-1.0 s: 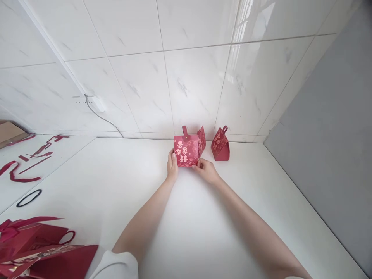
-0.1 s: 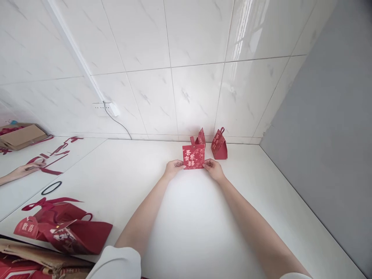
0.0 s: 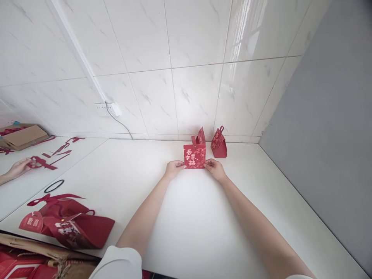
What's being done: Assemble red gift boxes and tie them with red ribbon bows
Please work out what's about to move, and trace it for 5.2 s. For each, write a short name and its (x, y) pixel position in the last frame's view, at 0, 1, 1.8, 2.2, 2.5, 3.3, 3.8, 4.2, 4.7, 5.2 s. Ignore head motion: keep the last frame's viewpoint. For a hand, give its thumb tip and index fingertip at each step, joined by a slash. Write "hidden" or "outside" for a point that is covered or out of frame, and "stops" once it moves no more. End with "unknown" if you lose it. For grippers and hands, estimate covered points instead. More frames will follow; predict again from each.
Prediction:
red gift box with gold lettering: (195, 157) (194, 158) (191, 156) (192, 162) (193, 160) (194, 168) (192, 169) (193, 170) stops
left hand: (187, 167)/(185, 165) (187, 170)/(184, 167) (185, 164)/(184, 162) (186, 164)/(187, 158) (181, 160)/(183, 159) (193, 157)/(193, 148) (187, 157)/(190, 157) (189, 159)/(192, 158) (193, 158)/(192, 161) (194, 161)/(192, 161)
right hand: (204, 165)/(205, 164) (204, 169)/(204, 169) (207, 166)/(206, 168) (207, 160)/(205, 159) (204, 163)/(204, 164) (204, 147)/(204, 147) (200, 159)/(198, 158) (200, 157)/(196, 159) (201, 159)/(196, 160) (197, 159)/(198, 160)

